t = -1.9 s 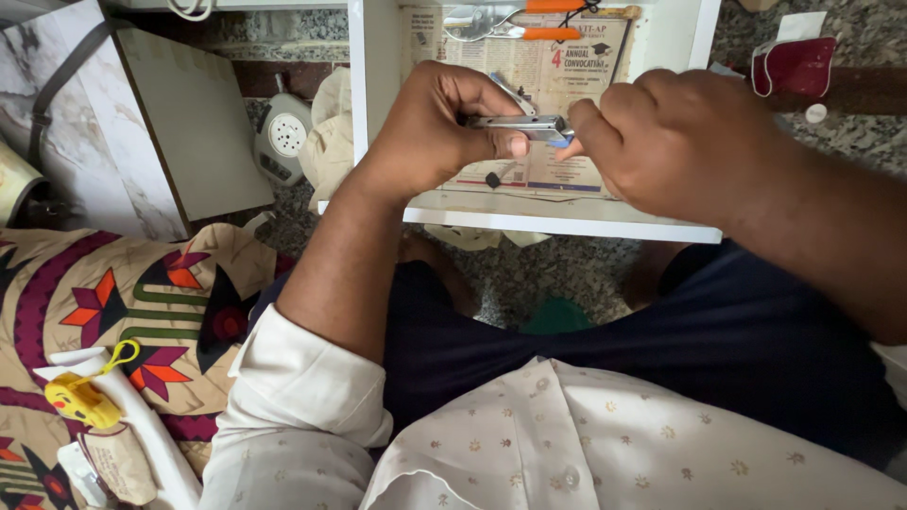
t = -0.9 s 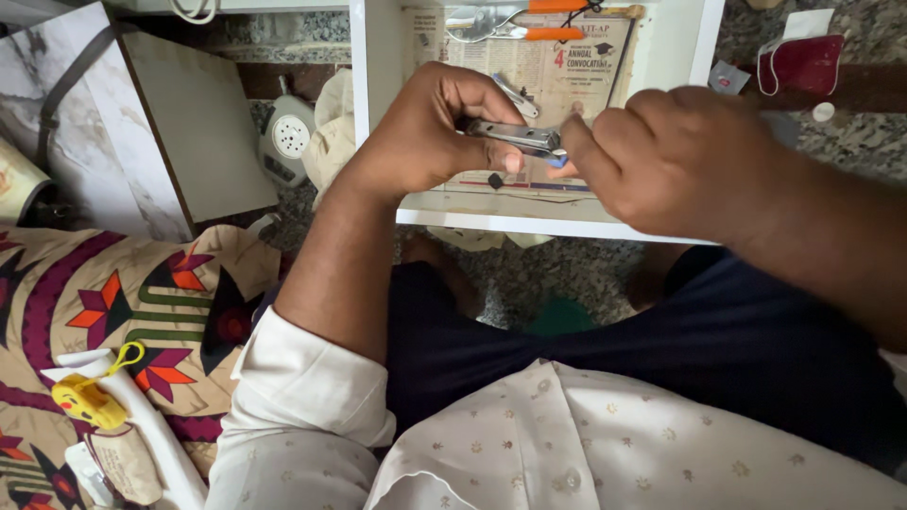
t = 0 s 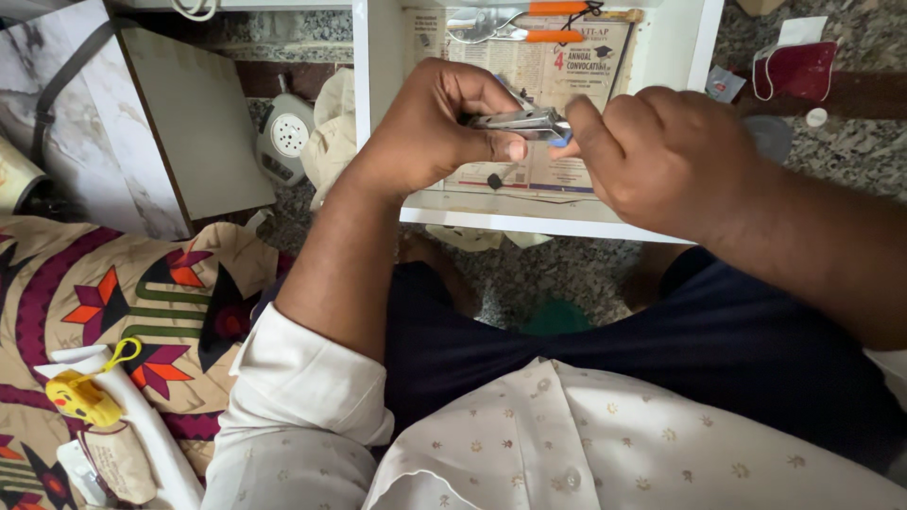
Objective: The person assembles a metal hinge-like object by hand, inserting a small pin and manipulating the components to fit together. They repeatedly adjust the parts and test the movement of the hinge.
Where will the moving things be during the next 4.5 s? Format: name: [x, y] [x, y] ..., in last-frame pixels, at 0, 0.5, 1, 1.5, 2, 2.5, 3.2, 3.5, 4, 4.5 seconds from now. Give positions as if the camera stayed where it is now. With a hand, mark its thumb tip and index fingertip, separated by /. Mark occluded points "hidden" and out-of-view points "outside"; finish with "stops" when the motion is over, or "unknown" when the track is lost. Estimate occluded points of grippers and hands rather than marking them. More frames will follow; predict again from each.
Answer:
metal stapler with blue tips: [519, 125] [528, 99] [529, 100] [526, 91] [546, 62] [537, 59] [539, 85] [536, 94] [538, 109] [533, 121]
slim metal prying tool: hidden [621, 84] [608, 94] [603, 95] [644, 57] [602, 48] [595, 81] [595, 91] [594, 107] hidden
left hand: [523, 150]/[519, 129] [534, 124]/[524, 104] [552, 115]/[549, 83] [545, 95]/[540, 71] [527, 88]/[510, 54] [513, 80]/[507, 84] [507, 102]/[506, 90] [503, 111]/[503, 97] [504, 123]/[510, 107] [506, 138]/[513, 110]
right hand: [572, 136]/[575, 101] [566, 144]/[594, 81] [569, 127]/[575, 78] [549, 105]/[547, 83] [596, 68]/[592, 47] [609, 63]/[619, 50] [631, 104]/[620, 82] [611, 115]/[601, 83] [614, 139]/[615, 100] [608, 147]/[604, 110]

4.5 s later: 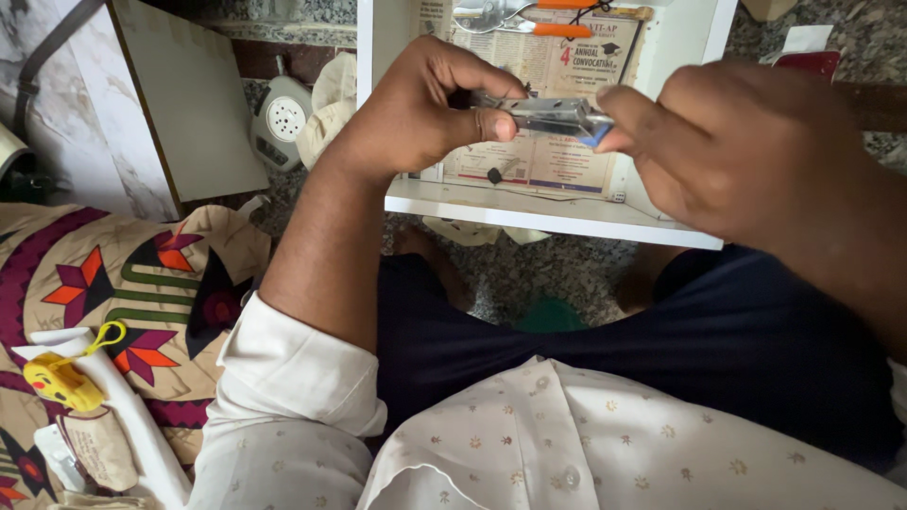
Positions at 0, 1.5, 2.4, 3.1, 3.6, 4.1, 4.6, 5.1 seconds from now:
metal stapler with blue tips: [544, 115] [544, 123] [537, 117] [533, 111] [545, 79] [547, 82] [565, 107] [576, 93]
slim metal prying tool: hidden hidden hidden [586, 106] [644, 85] [654, 90] [629, 108] [648, 95]
left hand: [516, 131]/[524, 102] [516, 139]/[526, 119] [509, 133]/[515, 116] [508, 129]/[511, 115] [514, 103]/[515, 86] [530, 111]/[531, 81] [561, 123]/[564, 80] [565, 105]/[567, 75]
right hand: [622, 144]/[621, 105] [621, 147]/[630, 111] [621, 145]/[607, 100] [612, 122]/[601, 86] [613, 107]/[633, 73] [590, 108]/[584, 68] [571, 138]/[573, 84] [574, 123]/[581, 81]

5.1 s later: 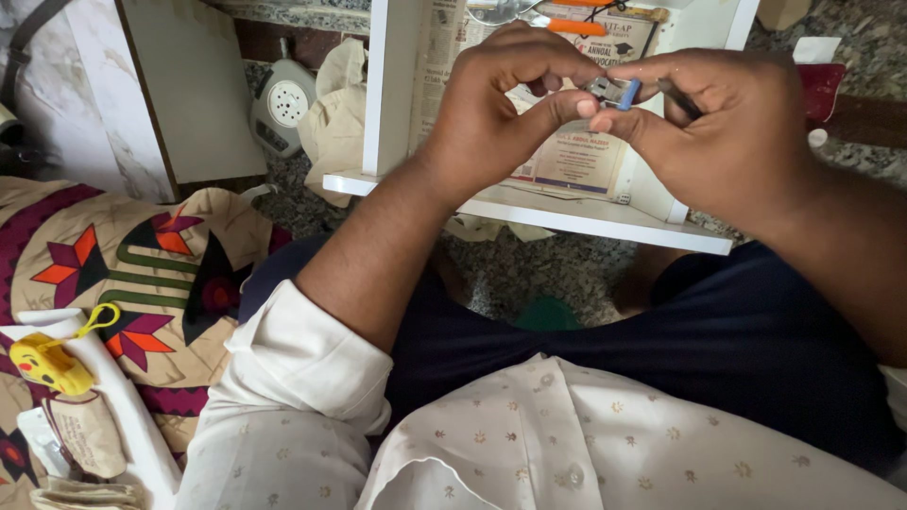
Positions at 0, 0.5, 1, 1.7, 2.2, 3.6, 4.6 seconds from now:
metal stapler with blue tips: [607, 92] [616, 76] [616, 66] [619, 64] [615, 56] [582, 112] [583, 145]
slim metal prying tool: [680, 99] [681, 97] [677, 85] [681, 77] [688, 63] [637, 96] [640, 64]
left hand: [594, 104]/[599, 73] [606, 85]/[596, 66] [603, 71]/[591, 59] [597, 69]/[588, 60] [585, 77]/[581, 40] [608, 83]/[619, 52] [586, 61]/[602, 70]
right hand: [603, 123]/[612, 80] [607, 91]/[613, 60] [603, 81]/[604, 65] [618, 81]/[609, 67] [632, 64]/[628, 46] [597, 111]/[616, 92] [588, 72]/[608, 92]

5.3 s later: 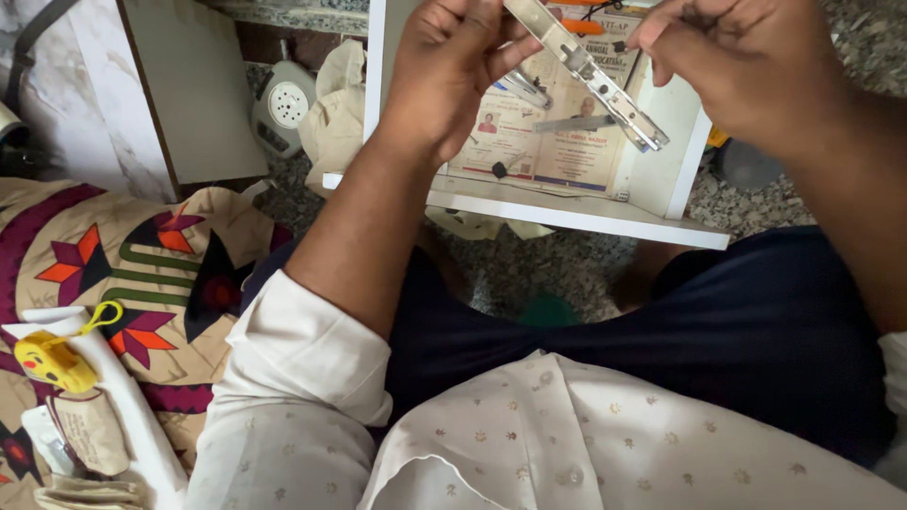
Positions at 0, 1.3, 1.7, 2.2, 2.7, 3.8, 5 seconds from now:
metal stapler with blue tips: [578, 60] [563, 62] [561, 61] [561, 74] [520, 63] [530, 85] [596, 79]
slim metal prying tool: [694, 20] [666, 108] [660, 108] [632, 108] [632, 53] [561, 111] [628, 106]
left hand: outside/[522, 10] outside/[496, 1] [479, 1]/[502, 5] outside [539, 49]/[522, 32] [520, 31]/[517, 67] [580, 78]/[578, 29]
right hand: [635, 27]/[627, 38] [624, 134]/[597, 109] [614, 125]/[600, 110] [651, 92]/[603, 116] [629, 65]/[637, 56] [551, 113]/[555, 86] [646, 127]/[617, 131]

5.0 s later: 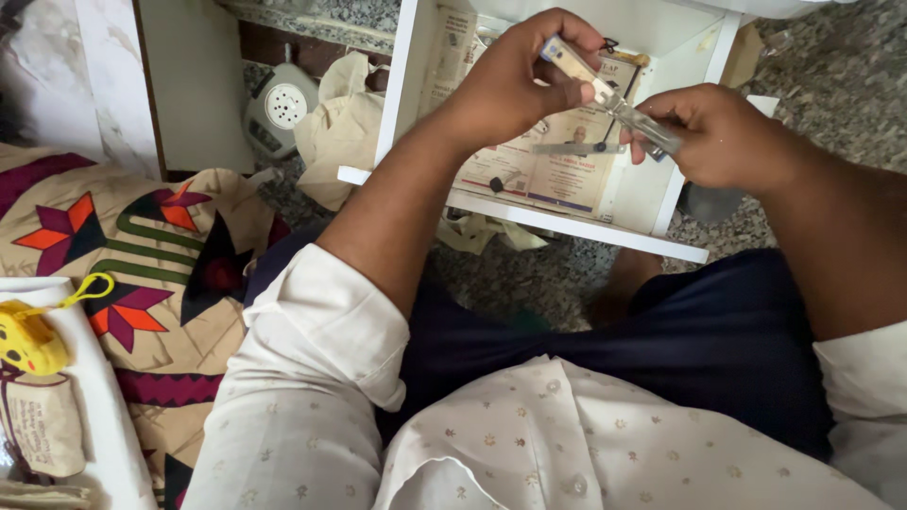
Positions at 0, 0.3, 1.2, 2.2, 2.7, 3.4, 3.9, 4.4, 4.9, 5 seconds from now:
metal stapler with blue tips: [607, 96] [609, 90] [608, 107] [602, 135] [581, 94] [593, 105] [590, 110] [599, 115] [566, 97] [581, 53]
slim metal prying tool: [636, 123] [653, 124] [643, 97] [718, 171] [657, 118] [619, 160] [613, 131] [619, 139] [639, 108] [638, 98]
left hand: [594, 93]/[596, 49] [597, 55]/[610, 40] [613, 66]/[626, 55] [597, 59]/[625, 64] [570, 21]/[597, 55] [597, 42]/[610, 67] [586, 40]/[619, 46] [598, 50]/[623, 60] [601, 61]/[595, 61] [588, 72]/[576, 46]
right hand: [646, 145]/[620, 146] [637, 144]/[593, 126] [648, 92]/[634, 81] [660, 172]/[666, 149] [689, 128]/[659, 89] [646, 165]/[651, 161] [659, 141]/[644, 145] [658, 151]/[648, 145] [665, 117]/[677, 124] [665, 100]/[677, 104]

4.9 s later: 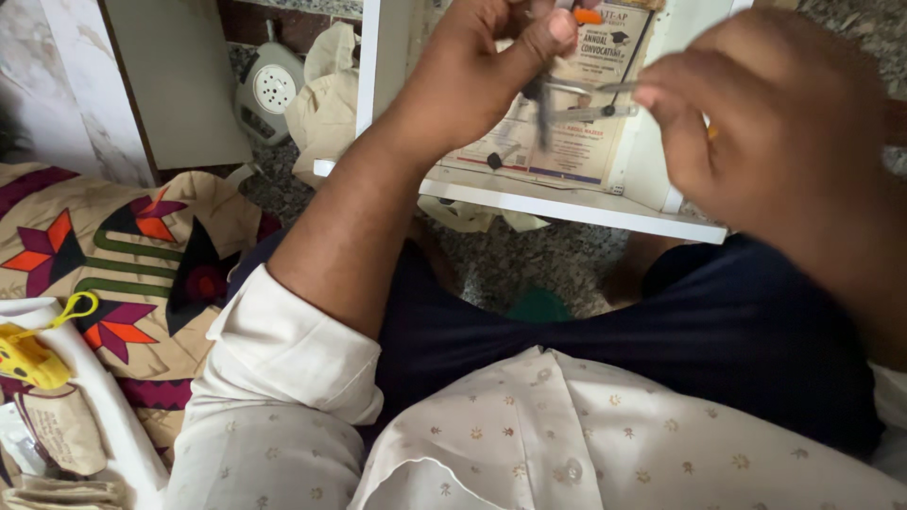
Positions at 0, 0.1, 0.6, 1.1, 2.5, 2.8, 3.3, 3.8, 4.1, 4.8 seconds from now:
metal stapler with blue tips: [540, 78] [558, 24] [579, 32] [544, 84] [587, 44] [581, 52] [617, 73] [665, 119] [658, 123] [665, 165]
slim metal prying tool: [618, 88] [619, 74] [589, 86] [566, 96] [591, 55] [637, 66] [737, 73] [658, 149] [670, 153] [675, 201]
left hand: [574, 35]/[571, 33] [567, 45]/[552, 15] [580, 54]/[574, 9] [579, 39]/[585, 20] [550, 94]/[600, 0] [568, 118]/[602, 15] [575, 172]/[648, 20] [566, 246]/[682, 63] [563, 249]/[695, 74] [570, 285]/[696, 119]
right hand: [648, 96]/[663, 103] [649, 75]/[665, 79] [609, 117]/[588, 117] [573, 117]/[582, 91] [596, 57]/[604, 64] [617, 57]/[608, 66] [644, 98]/[678, 66] [666, 184]/[702, 131] [683, 180]/[702, 162] [686, 233]/[656, 199]

